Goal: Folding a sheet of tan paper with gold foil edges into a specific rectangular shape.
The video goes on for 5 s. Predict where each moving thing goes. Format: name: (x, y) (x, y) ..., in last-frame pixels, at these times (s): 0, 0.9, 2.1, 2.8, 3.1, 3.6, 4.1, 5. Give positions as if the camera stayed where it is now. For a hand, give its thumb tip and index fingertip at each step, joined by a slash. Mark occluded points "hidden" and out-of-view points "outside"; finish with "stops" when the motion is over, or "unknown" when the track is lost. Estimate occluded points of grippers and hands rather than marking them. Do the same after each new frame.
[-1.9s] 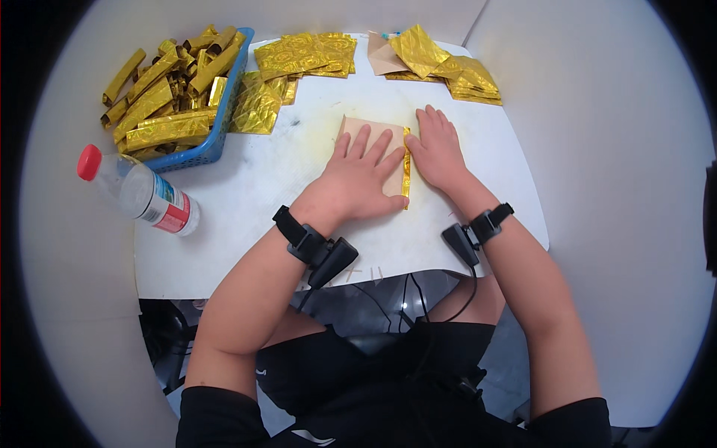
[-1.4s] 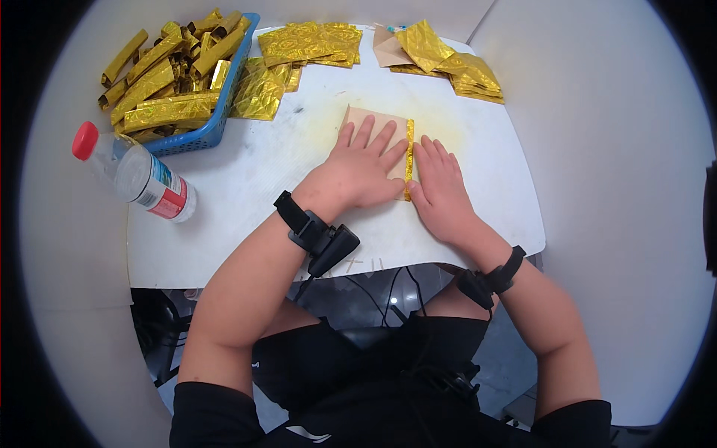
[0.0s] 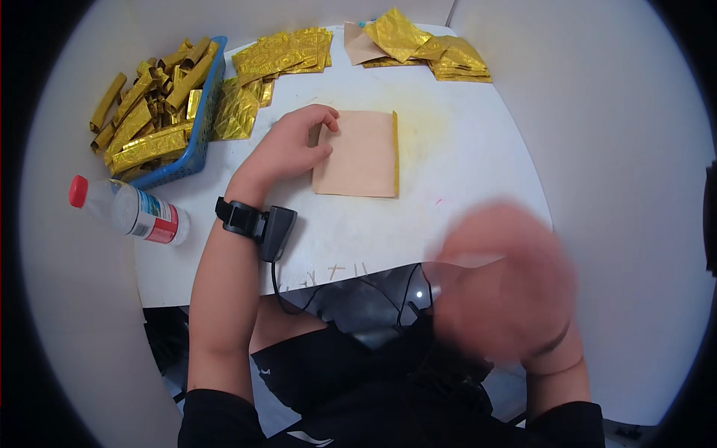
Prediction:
tan paper sheet with gold foil edges: (356, 152) (369, 147) (371, 139) (373, 140) (374, 141) (375, 134) stops
left hand: (309, 151)/(321, 136) (326, 136)/(319, 128) (333, 147)/(326, 139) (340, 174)/(329, 159) (339, 190)/(332, 171) (339, 173)/(332, 170) (340, 163)/(335, 162) (349, 172)/(340, 163)
right hand: (438, 296)/(420, 268) (399, 144)/(397, 132) (405, 141)/(411, 133) (413, 160)/(418, 143) (417, 173)/(420, 150) (416, 173)/(420, 146) (410, 177)/(416, 147) (413, 159)/(419, 155)

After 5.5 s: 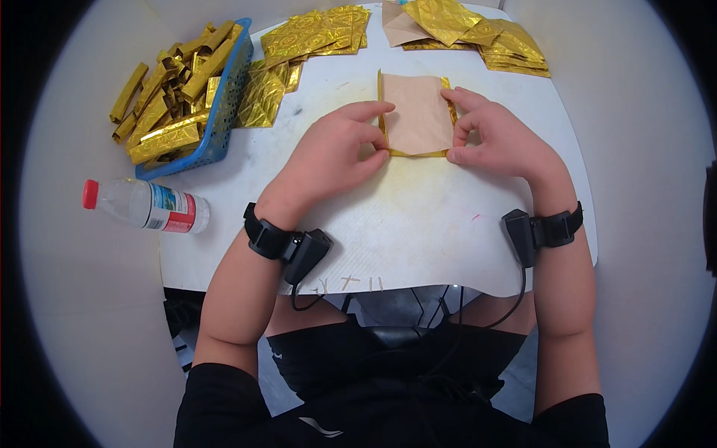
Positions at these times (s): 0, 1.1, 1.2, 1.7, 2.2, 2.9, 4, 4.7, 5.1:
tan paper sheet with gold foil edges: (417, 115) (420, 109) (420, 109) (420, 108) (421, 105) (414, 101) (444, 137) stops
left hand: (380, 157)/(378, 150) (385, 141)/(378, 139) (388, 141)/(378, 142) (384, 141)/(377, 135) (380, 138)/(387, 136) (397, 136)/(380, 114) (405, 159)/(397, 108) (396, 176)/(392, 160) (396, 188)/(391, 181)
right hand: (455, 156)/(466, 153) (455, 149)/(468, 145) (454, 148)/(468, 146) (453, 143)/(468, 142) (458, 141)/(464, 134) (442, 159)/(459, 147) (419, 164)/(427, 102) unknown

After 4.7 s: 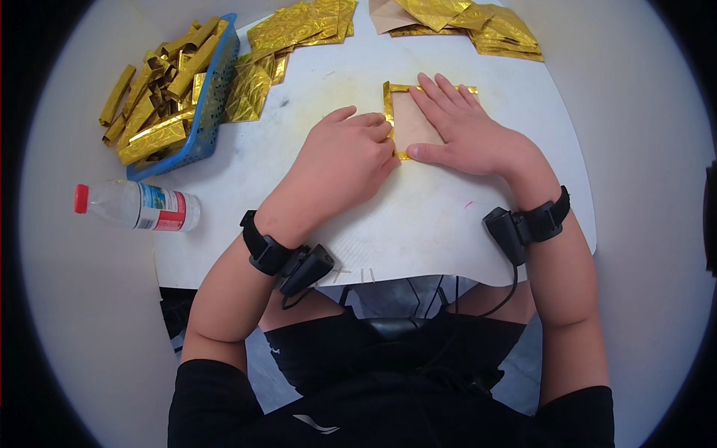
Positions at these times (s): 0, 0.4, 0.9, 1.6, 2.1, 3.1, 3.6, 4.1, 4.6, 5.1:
tan paper sheet with gold foil edges: (435, 123) (433, 122) (431, 123) (435, 122) (435, 156) (411, 160) (412, 161) (406, 121) stops
left hand: (386, 164)/(382, 148) (387, 176)/(381, 169) (388, 148)/(396, 110) (389, 140)/(386, 96) (374, 157)/(404, 140) (361, 135)/(365, 126) (359, 152)/(364, 138) (366, 169)/(363, 141) (368, 165)/(365, 154) (367, 153)/(362, 153)

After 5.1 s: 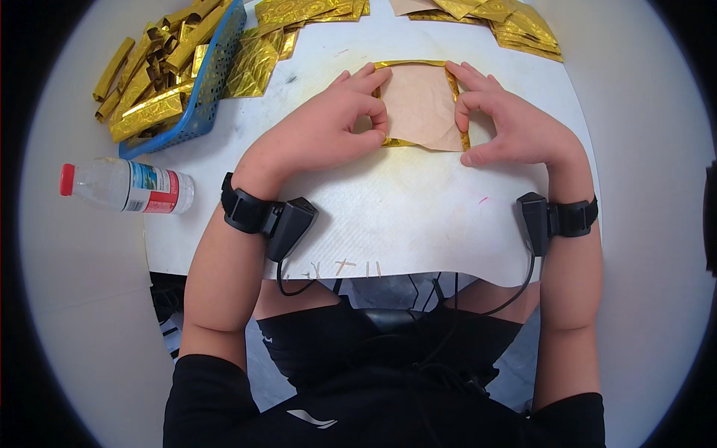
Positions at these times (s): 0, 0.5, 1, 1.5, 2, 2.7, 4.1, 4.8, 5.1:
tan paper sheet with gold foil edges: (422, 105) (422, 105) (421, 102) (417, 103) (417, 102) (417, 98) (422, 68) (418, 74) (420, 76)
left hand: (379, 138)/(374, 137) (380, 131)/(373, 131) (380, 125)/(375, 124) (377, 134)/(370, 133) (372, 139)/(365, 136) (370, 135)/(362, 130) (406, 127)/(398, 103) (375, 90)/(374, 80) (377, 97)/(376, 81)
right hand: (469, 157)/(476, 132) (463, 159)/(474, 127) (455, 154)/(476, 128) (464, 141)/(475, 136) (459, 134)/(485, 129) (458, 134)/(478, 110) (439, 112)/(464, 92) (470, 94)/(461, 91) (469, 93)/(458, 77)

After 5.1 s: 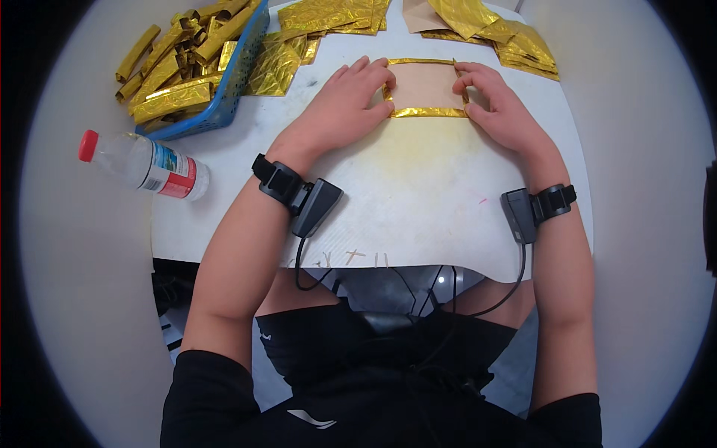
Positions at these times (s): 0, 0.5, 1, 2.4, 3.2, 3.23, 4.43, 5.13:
left hand: (388, 105)/(387, 91) (387, 104)/(381, 61) (384, 111)/(387, 69) (414, 114)/(377, 59) (406, 111)/(376, 64) (405, 111)/(376, 64) (386, 112)/(382, 99) (391, 108)/(385, 104)
right hand: (470, 106)/(460, 91) (466, 109)/(465, 93) (470, 114)/(474, 101) (434, 114)/(466, 98) (446, 116)/(474, 104) (448, 115)/(475, 104) (465, 117)/(476, 105) (465, 125)/(475, 115)

